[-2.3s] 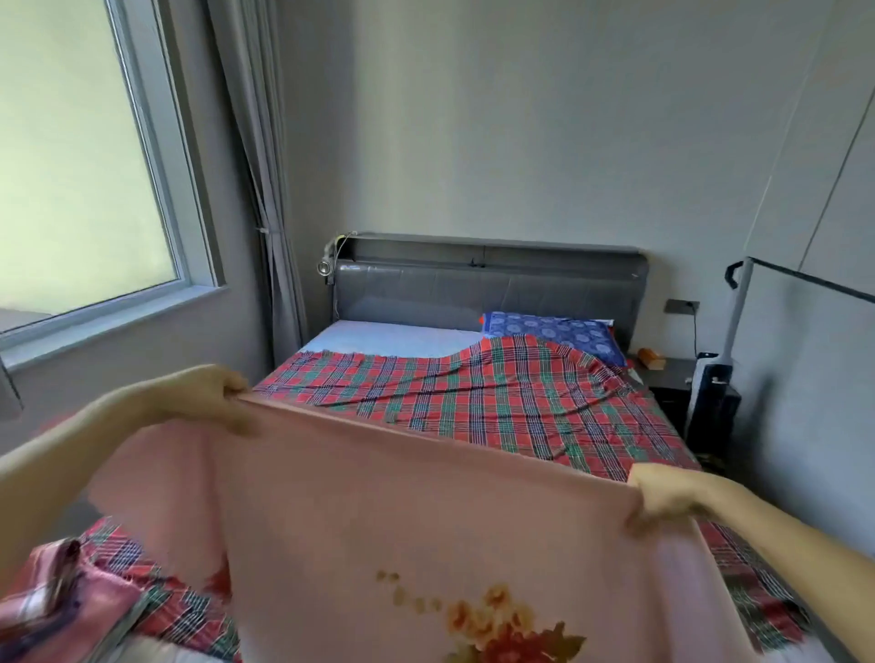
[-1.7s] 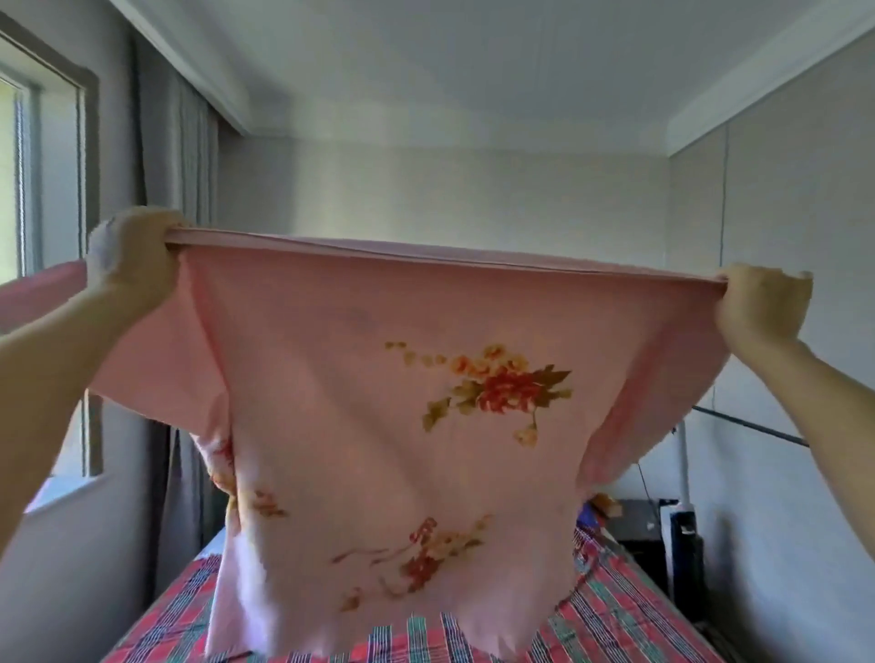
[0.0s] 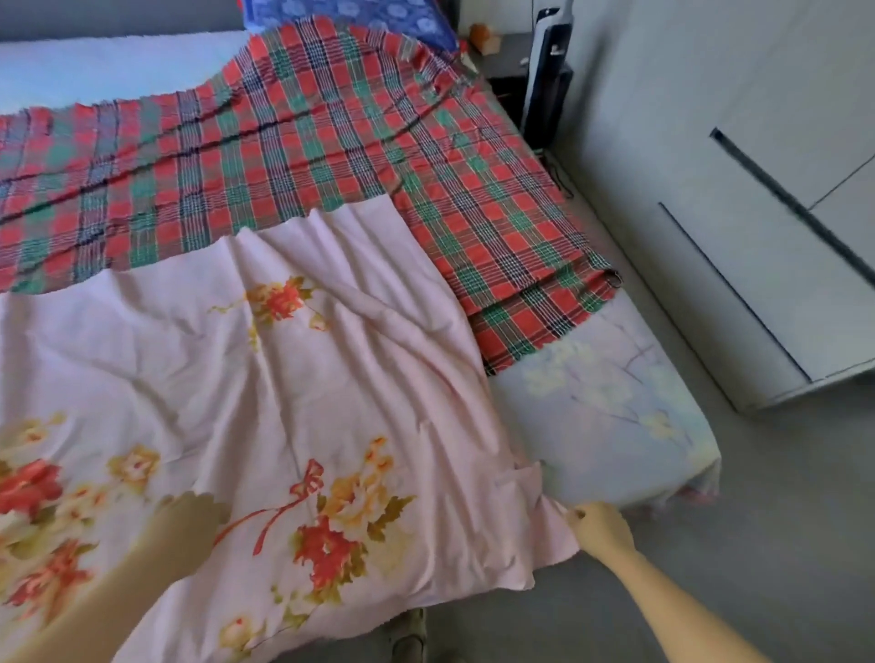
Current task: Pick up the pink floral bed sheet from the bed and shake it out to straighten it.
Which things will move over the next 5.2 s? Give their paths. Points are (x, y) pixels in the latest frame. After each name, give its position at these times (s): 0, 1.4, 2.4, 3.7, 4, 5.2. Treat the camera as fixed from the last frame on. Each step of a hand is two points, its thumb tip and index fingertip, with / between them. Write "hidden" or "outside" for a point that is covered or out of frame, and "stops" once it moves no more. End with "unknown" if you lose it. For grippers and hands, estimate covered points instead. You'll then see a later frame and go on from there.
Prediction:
pink floral bed sheet: (267, 424) (453, 412) (455, 431) (381, 357) (358, 326) (354, 253)
left hand: (215, 501)/(251, 481) (513, 381)/(508, 376) (465, 352)/(462, 358) (439, 321)/(433, 320) (370, 282)/(365, 285) (375, 183)/(368, 182)
right hand: (570, 512)/(577, 534) (578, 497)/(588, 499) (588, 537)/(590, 544) (464, 334)/(461, 336) (476, 328)/(481, 316) (420, 235)/(422, 228)

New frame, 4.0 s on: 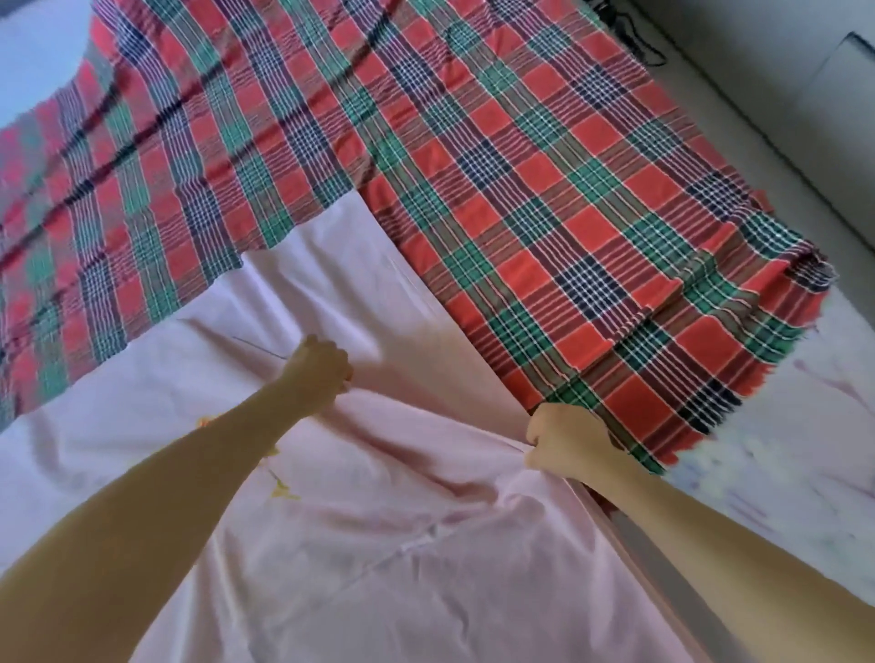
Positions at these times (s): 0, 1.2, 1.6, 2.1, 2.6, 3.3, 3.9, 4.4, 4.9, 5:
pink floral bed sheet: (328, 499) (312, 332) (351, 338) (304, 320) (272, 506) outside outside outside outside outside
left hand: (347, 378)/(345, 376) (328, 184)/(319, 180) (346, 206)/(344, 209) (317, 105)/(312, 102) (360, 266)/(370, 243) outside outside outside outside outside
right hand: (542, 446)/(549, 440) (420, 259)/(417, 255) (419, 265)/(415, 262) (419, 215)/(427, 214) (363, 274)/(378, 266) outside outside outside outside outside

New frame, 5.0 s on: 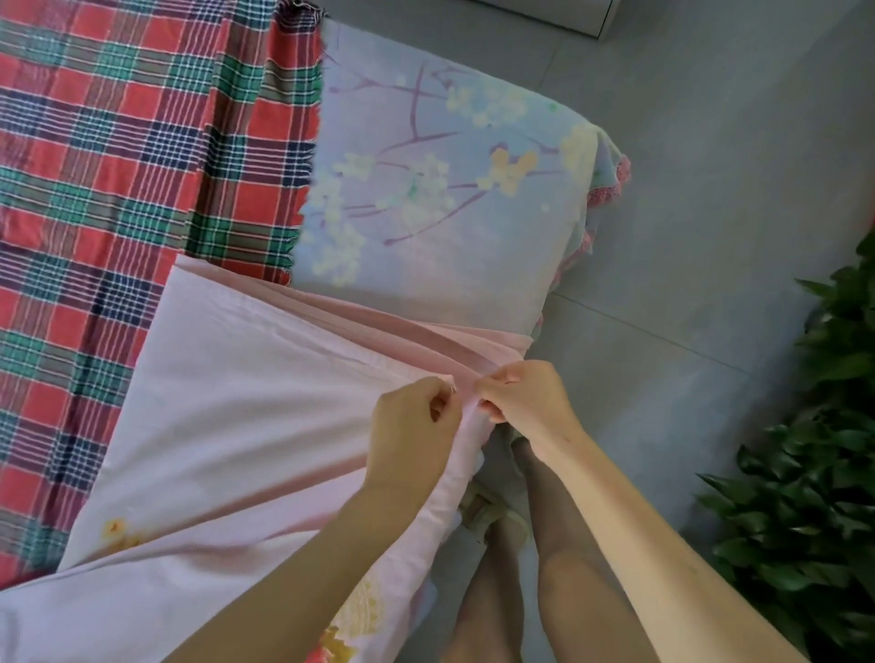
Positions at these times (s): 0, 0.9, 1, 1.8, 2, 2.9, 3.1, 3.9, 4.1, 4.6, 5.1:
pink floral bed sheet: (239, 478) (272, 466) (270, 464) (275, 449) (275, 467) outside outside hidden hidden hidden hidden
left hand: (453, 385)/(451, 422) (461, 400)/(461, 421) (453, 398)/(456, 407) (459, 393)/(465, 390) (454, 392)/(463, 380) outside/(57, 659) outside unknown
right hand: (479, 389)/(478, 406) (513, 386)/(523, 355) (511, 380)/(523, 356) (527, 366)/(529, 362) (540, 375)/(551, 387) outside outside unknown

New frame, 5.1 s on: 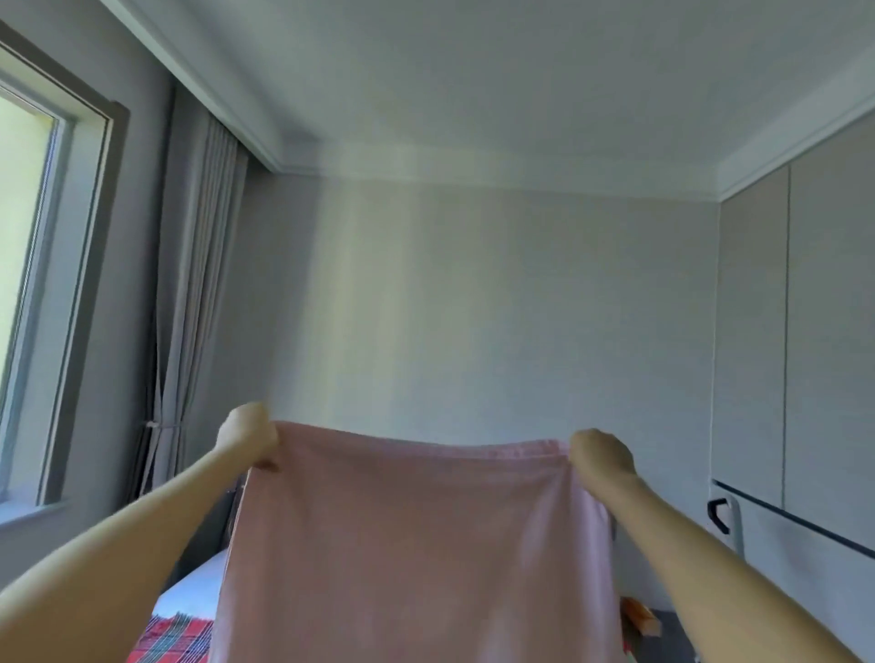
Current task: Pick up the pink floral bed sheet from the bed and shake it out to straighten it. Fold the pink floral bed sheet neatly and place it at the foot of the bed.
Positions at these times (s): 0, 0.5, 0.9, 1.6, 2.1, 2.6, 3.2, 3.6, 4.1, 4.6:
pink floral bed sheet: (417, 561) (409, 517) outside hidden hidden hidden outside hidden hidden outside
left hand: (273, 449)/(266, 438) (244, 286)/(234, 283) outside unknown
right hand: (594, 453)/(585, 455) (649, 338)/(626, 330) outside unknown

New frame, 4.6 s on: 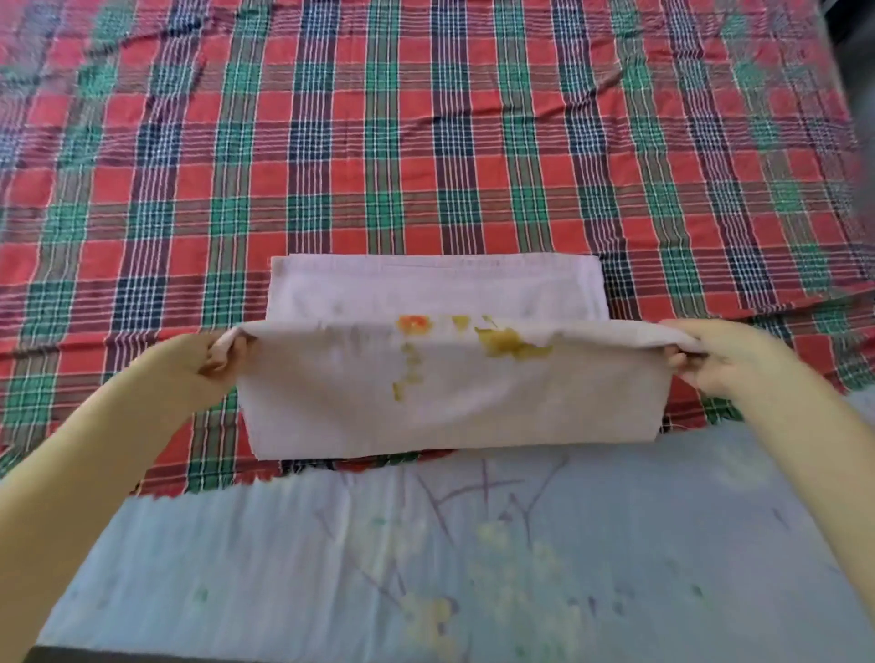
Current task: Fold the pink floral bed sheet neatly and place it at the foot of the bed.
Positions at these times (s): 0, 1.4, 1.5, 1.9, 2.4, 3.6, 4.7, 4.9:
pink floral bed sheet: (444, 362) (425, 430) (427, 429) (413, 430) (367, 408) (294, 401) (283, 494) (73, 517)
left hand: (235, 336)/(248, 333) (358, 415)/(332, 381) (475, 422)/(466, 374) (506, 398)/(499, 361) (315, 423)/(333, 425) (204, 471)/(221, 473) (46, 559)/(103, 586) outside
right hand: (663, 334)/(652, 326) (578, 441)/(581, 439) (581, 426)/(585, 417) (555, 434)/(565, 380) (361, 409)/(394, 351) (271, 355)/(325, 309) (296, 492)/(318, 485) (34, 532)/(23, 544)

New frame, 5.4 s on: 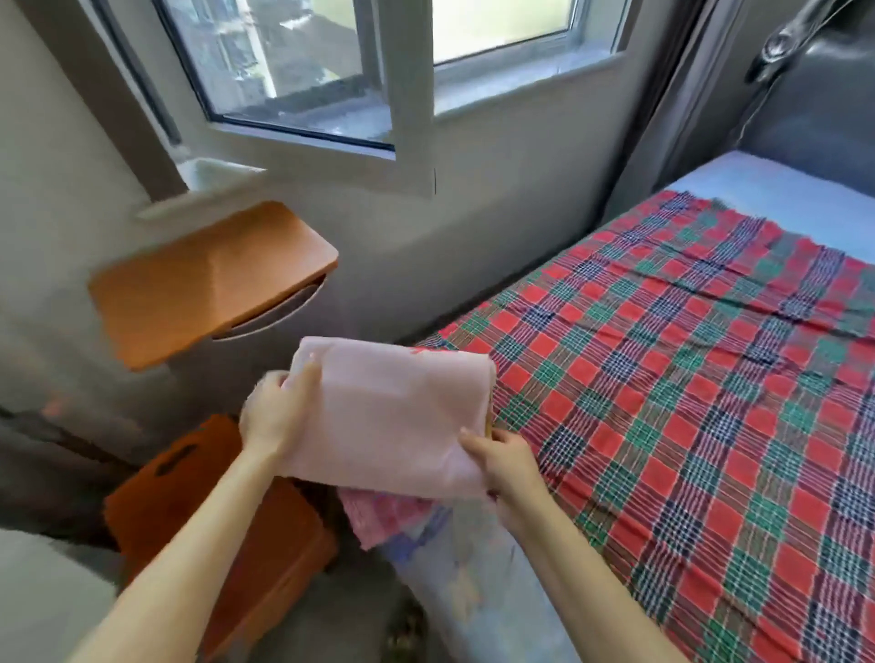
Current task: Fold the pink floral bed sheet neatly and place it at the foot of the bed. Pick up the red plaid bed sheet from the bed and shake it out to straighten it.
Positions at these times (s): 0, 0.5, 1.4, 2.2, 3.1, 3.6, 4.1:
pink floral bed sheet: (390, 417) (375, 432) (397, 407) (397, 407) (397, 407) hidden hidden
red plaid bed sheet: (697, 383) (697, 383) (578, 318) (843, 324) outside outside hidden
left hand: (309, 353)/(307, 386) (393, 328)/(385, 317) (426, 308)/(427, 311) (702, 295)/(676, 291) outside outside unknown
right hand: (459, 440)/(456, 435) (442, 400)/(453, 415) (446, 351)/(448, 357) (670, 296)/(655, 288) outside outside unknown

